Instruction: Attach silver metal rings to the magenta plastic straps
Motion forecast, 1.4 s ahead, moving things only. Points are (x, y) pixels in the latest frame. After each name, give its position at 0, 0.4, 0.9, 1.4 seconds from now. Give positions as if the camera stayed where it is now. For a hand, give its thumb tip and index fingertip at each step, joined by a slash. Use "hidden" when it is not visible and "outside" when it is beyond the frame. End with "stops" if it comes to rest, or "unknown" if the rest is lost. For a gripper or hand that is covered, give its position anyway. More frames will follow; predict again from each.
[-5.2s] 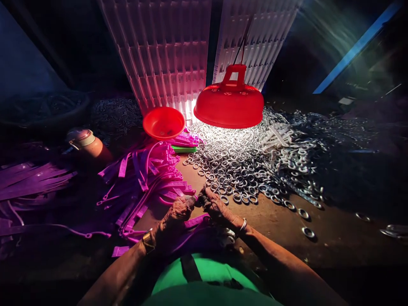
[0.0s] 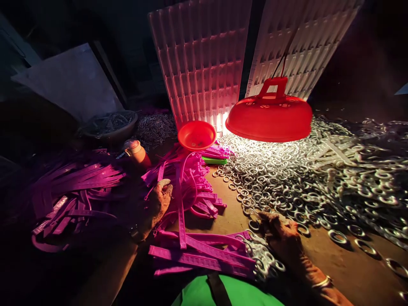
left hand: (171, 185)/(170, 181) (181, 186)/(178, 176) (177, 188)/(174, 184) (166, 192)/(166, 184)

